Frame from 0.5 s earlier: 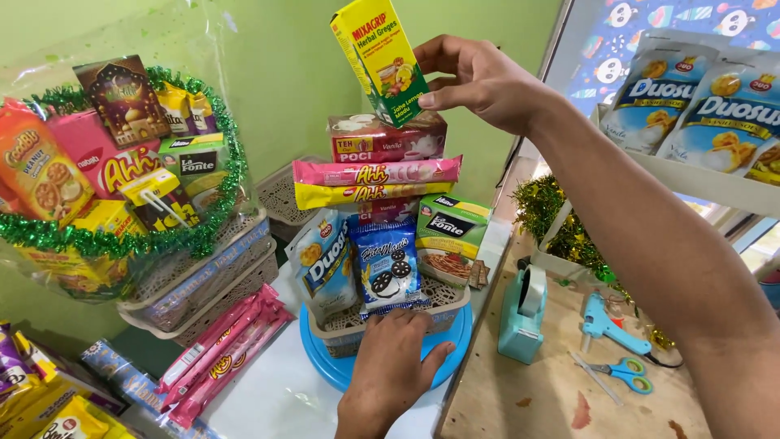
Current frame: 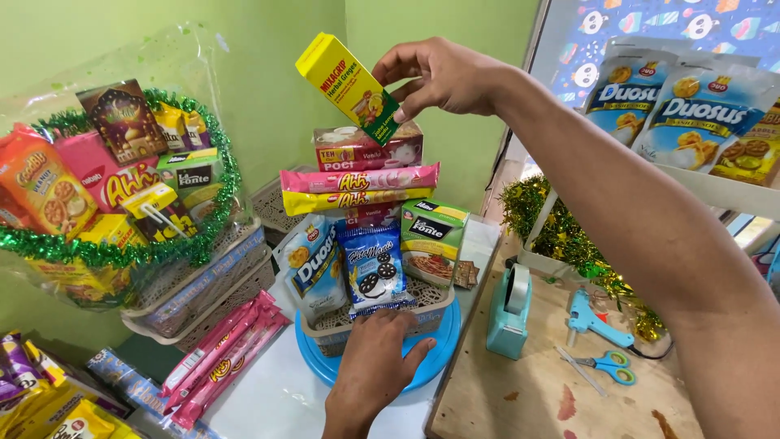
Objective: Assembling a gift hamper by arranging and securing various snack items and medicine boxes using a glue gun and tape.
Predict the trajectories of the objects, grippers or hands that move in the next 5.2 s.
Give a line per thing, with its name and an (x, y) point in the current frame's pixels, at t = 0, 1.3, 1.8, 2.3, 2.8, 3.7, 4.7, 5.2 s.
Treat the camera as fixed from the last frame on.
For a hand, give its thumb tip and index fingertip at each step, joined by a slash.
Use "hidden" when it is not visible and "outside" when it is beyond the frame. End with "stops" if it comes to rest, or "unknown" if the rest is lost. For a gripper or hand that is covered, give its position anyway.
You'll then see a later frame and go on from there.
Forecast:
yellow Mixagrip medicine box: (350, 89) (371, 84) (376, 87) (382, 89) stops
right hand: (400, 118)/(379, 88) (408, 126)/(396, 91) (409, 134)/(403, 95) stops

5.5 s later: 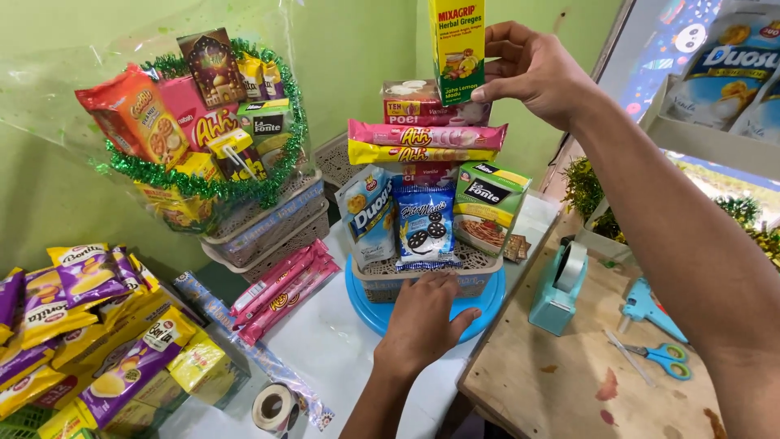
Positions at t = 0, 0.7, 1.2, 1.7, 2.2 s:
right hand: (479, 89)/(482, 50) (480, 93)/(478, 55) (464, 98)/(474, 61) (456, 102)/(467, 63) (540, 101)/(563, 69)

